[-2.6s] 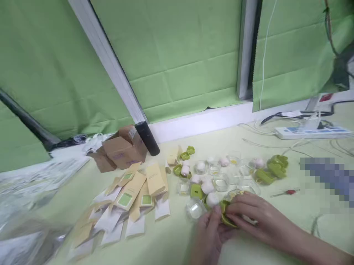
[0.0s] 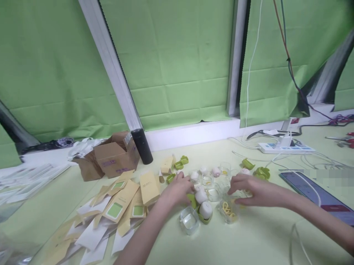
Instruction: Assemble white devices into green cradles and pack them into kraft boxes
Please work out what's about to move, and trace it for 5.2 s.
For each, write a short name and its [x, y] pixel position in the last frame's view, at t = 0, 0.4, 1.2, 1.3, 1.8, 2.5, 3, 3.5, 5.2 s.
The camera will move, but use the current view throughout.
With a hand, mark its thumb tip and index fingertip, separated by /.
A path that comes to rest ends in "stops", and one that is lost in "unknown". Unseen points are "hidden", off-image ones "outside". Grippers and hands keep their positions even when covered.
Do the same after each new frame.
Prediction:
green cradle: [192, 199] [192, 200] [193, 200] [198, 201] [206, 210] [210, 219] [218, 206] [236, 162] hidden
bunch of yellow loops: [228, 211] [228, 211] [228, 211] [228, 211] [228, 211] [228, 211] [228, 211] [228, 211] [226, 160]
left hand: [190, 205]/[196, 196] [191, 207]/[196, 200] [183, 196]/[194, 192] [189, 201]/[197, 195] [200, 211]/[205, 207] [211, 219]/[212, 220] [210, 218]/[207, 221] [210, 227]/[211, 230] unknown
right hand: [237, 196]/[231, 194] [230, 195]/[229, 198] [206, 203]/[201, 194] [207, 205]/[201, 196] [210, 209]/[208, 214] [213, 226]/[208, 223] [222, 212]/[210, 193] [232, 159]/[233, 157] [218, 151]/[217, 160]

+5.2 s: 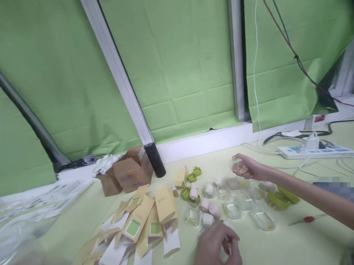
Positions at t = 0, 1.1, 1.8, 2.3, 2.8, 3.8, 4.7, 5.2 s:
green cradle: [197, 172] [210, 194] [223, 226] [231, 224] [250, 241] [251, 244] [256, 244] [258, 251]
bunch of yellow loops: [241, 169] [258, 210] [265, 235] [260, 207] [272, 222] hidden [268, 234] hidden
right hand: [232, 159]/[232, 169] [244, 202]/[239, 203] [248, 213]/[247, 227] [252, 210]/[249, 209] [247, 236]/[248, 238] [252, 242]/[261, 256] [253, 241]/[264, 256] outside/[250, 245]

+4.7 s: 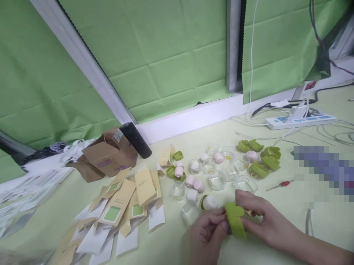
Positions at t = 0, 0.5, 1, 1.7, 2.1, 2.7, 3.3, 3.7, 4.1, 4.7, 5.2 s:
green cradle: [236, 221] [238, 225] [253, 211] [229, 204] stops
green cradle: [205, 205] [205, 205] [205, 205] [205, 205] [218, 211] [221, 214] [233, 215] [235, 215] [235, 227] [236, 211] [255, 208]
green cradle: [171, 172] [171, 172] [171, 172] [171, 172] [171, 172] [171, 172] [171, 172] [171, 172] [171, 172] [171, 172] [173, 179]
white rounded device: [210, 202] [210, 202] [210, 205] [202, 174] stops
bunch of yellow loops: [249, 213] hidden hidden [257, 174] [258, 182] [260, 195] hidden hidden hidden hidden [264, 190]
yellow loop: hidden hidden hidden hidden hidden [239, 197] [237, 209] [236, 217] [235, 225] hidden hidden
left hand: [228, 224]/[227, 225] [225, 238]/[222, 232] [214, 221]/[207, 193] [208, 179]/[205, 171] [225, 232]/[219, 208] [231, 233]/[210, 187] [238, 232]/[229, 207] [233, 224]/[234, 212] [242, 236]/[227, 230] [206, 213]/[204, 199] [178, 172]/[176, 167]
right hand: [233, 216]/[242, 228] [244, 244]/[229, 220] [255, 221]/[251, 209] [251, 175]/[241, 174] [243, 184]/[245, 197] [239, 195]/[240, 200] [240, 214]/[243, 220] [235, 210]/[239, 219] [251, 253]/[227, 207] [241, 226]/[228, 203] [247, 179]/[245, 180]

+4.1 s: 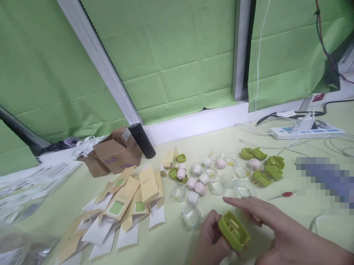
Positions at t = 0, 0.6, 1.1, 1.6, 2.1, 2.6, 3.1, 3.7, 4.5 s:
green cradle: [234, 230] [236, 216] [253, 213] stops
green cradle: [174, 174] [174, 174] [176, 180] [181, 191] [203, 224] [214, 221] [221, 224] [222, 216] [233, 224]
bunch of yellow loops: hidden hidden [264, 196] [258, 208] [256, 212] [253, 207] [252, 210] hidden hidden
left hand: [240, 238]/[226, 233] [206, 214]/[204, 200] [181, 173]/[179, 169] [172, 183]/[181, 188] [194, 218]/[202, 207] [205, 222]/[215, 204] [212, 226]/[217, 212] [215, 220]/[218, 207] [229, 229]/[230, 221]
right hand: [248, 256]/[227, 210] [240, 232]/[228, 207] [248, 185]/[246, 185] [244, 197]/[232, 189] [240, 198]/[231, 191] [241, 186]/[247, 211] [240, 188]/[244, 208] [237, 204]/[237, 208] [234, 223]/[236, 233]

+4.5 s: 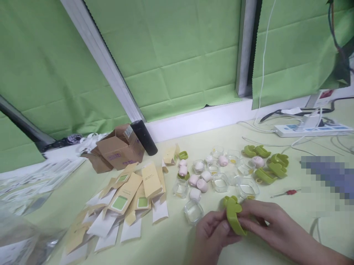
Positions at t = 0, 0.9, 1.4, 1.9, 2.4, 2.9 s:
green cradle: [235, 219] [214, 207] [220, 217] stops
green cradle: [183, 155] [183, 155] [184, 155] [190, 149] [222, 213] [224, 213]
left hand: [231, 224]/[233, 217] [186, 199]/[183, 194] [189, 151]/[186, 147] [194, 152]/[192, 144] [221, 228]/[213, 194] [227, 230]/[222, 204]
right hand: [237, 218]/[238, 229] [222, 217]/[210, 197] unknown

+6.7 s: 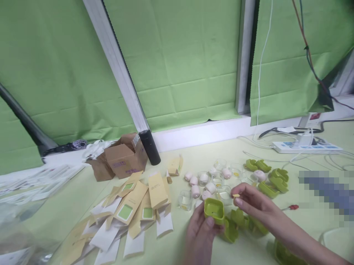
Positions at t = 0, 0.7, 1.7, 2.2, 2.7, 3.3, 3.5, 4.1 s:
green cradle: [214, 211] [228, 223] [241, 239] [241, 222] outside [211, 255] [212, 263] outside
white rounded device: [202, 206] [202, 206] [202, 206] [201, 207] [201, 208] [220, 249] [220, 264] [224, 264]
left hand: [213, 218]/[211, 202] [236, 240]/[230, 216] [229, 248]/[226, 243] [234, 253]/[208, 202] outside/[195, 255] outside/[205, 236] outside/[208, 244] outside/[214, 262]
right hand: [235, 198]/[233, 199] [235, 227]/[233, 232] [245, 258]/[231, 220] [246, 246]/[237, 217] [211, 212]/[197, 208] [230, 257]/[213, 239] outside/[213, 257] outside/[226, 256]

